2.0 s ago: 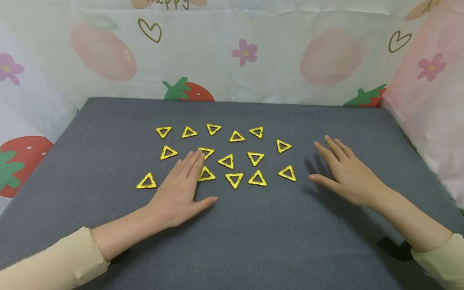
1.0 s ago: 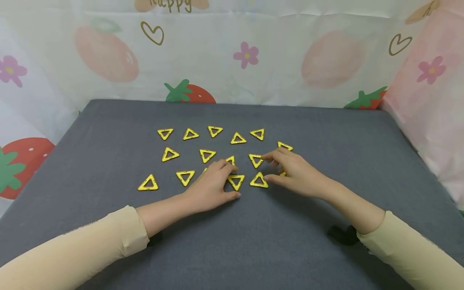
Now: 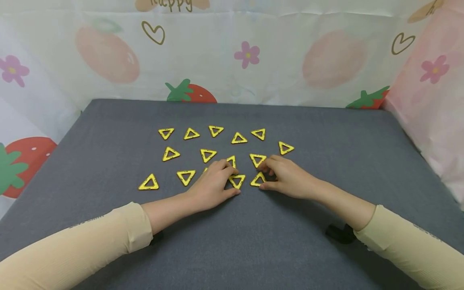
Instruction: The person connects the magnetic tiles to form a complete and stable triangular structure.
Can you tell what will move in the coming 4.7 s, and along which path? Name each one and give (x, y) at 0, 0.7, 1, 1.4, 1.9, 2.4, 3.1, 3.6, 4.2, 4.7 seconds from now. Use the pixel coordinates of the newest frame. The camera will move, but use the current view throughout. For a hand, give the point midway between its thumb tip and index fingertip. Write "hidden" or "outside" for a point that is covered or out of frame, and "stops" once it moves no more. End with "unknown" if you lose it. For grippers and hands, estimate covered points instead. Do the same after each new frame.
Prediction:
yellow triangular magnetic tile with red back: (237, 180) (237, 181) (236, 180) (236, 179) (238, 187) (245, 205) (248, 226) stops
left hand: (237, 180) (237, 180) (236, 180) (236, 178) (237, 178) (249, 198) (254, 220) (252, 216) (244, 218) (243, 218)

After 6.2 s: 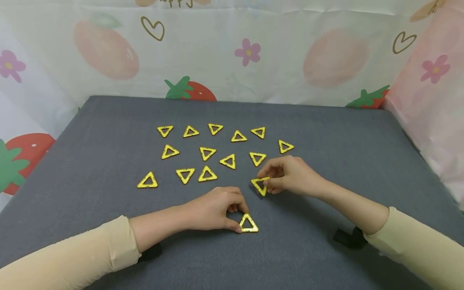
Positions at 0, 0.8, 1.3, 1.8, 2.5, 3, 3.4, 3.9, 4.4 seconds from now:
yellow triangular magnetic tile with red back: (261, 185) (259, 212) (258, 216) (256, 216) stops
right hand: (256, 180) (254, 204) (254, 209) (249, 217) stops

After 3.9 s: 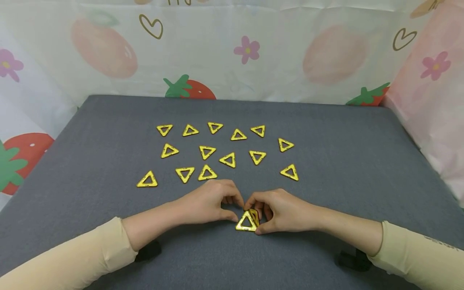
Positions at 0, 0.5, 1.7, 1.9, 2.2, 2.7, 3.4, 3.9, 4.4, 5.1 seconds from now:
yellow triangular magnetic tile with red back: (207, 173) (207, 173) (207, 173) (207, 173) (209, 173) (209, 172) (211, 173) (222, 189) (231, 202) (235, 210)
left hand: (237, 208) (224, 176) (208, 169) (208, 170) (209, 169) (211, 171) (215, 171) (224, 185) (233, 197) (236, 206)

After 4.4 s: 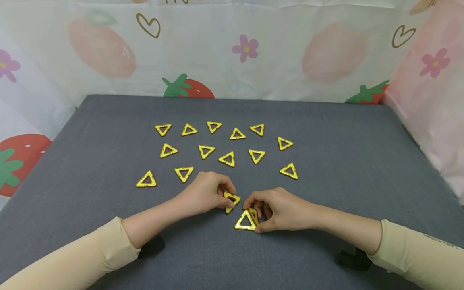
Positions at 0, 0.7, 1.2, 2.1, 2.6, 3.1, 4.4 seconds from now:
yellow triangular magnetic tile with red back: (231, 201) (234, 209) (236, 211) (239, 213) stops
left hand: (232, 197) (235, 205) (236, 207) (240, 214) stops

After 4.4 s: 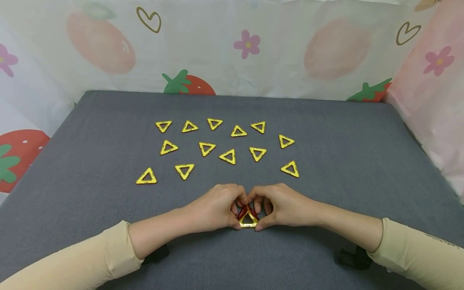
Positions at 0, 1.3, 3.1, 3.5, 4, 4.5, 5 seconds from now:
yellow triangular magnetic tile with red back: hidden (188, 168) (185, 170) (186, 169) (189, 168) (198, 169) (219, 184)
left hand: (240, 213) (207, 168) (189, 171) (190, 171) (193, 166) (200, 172) (218, 182)

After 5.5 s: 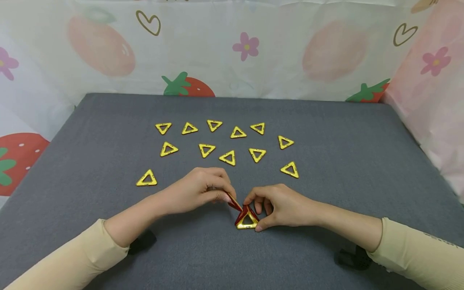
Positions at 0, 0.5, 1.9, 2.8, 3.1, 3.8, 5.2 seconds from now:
yellow triangular magnetic tile with red back: (247, 222) (247, 224) hidden (248, 224) (248, 224) (248, 224) (249, 205)
yellow triangular magnetic tile with red back: (252, 213) (254, 216) (256, 216) (253, 215) (253, 215) (253, 215) (254, 197)
yellow triangular magnetic tile with red back: (241, 215) hidden hidden (244, 213) (244, 213) (244, 213) (245, 196)
yellow triangular magnetic tile with red back: (234, 202) (246, 220) (251, 221) (249, 218) (249, 218) (249, 218) (250, 202)
left hand: (230, 197) (243, 212) (247, 214) (241, 219) (241, 219) unknown
right hand: (245, 214) (248, 214) (251, 214) (252, 218) (252, 219) (252, 219) (251, 198)

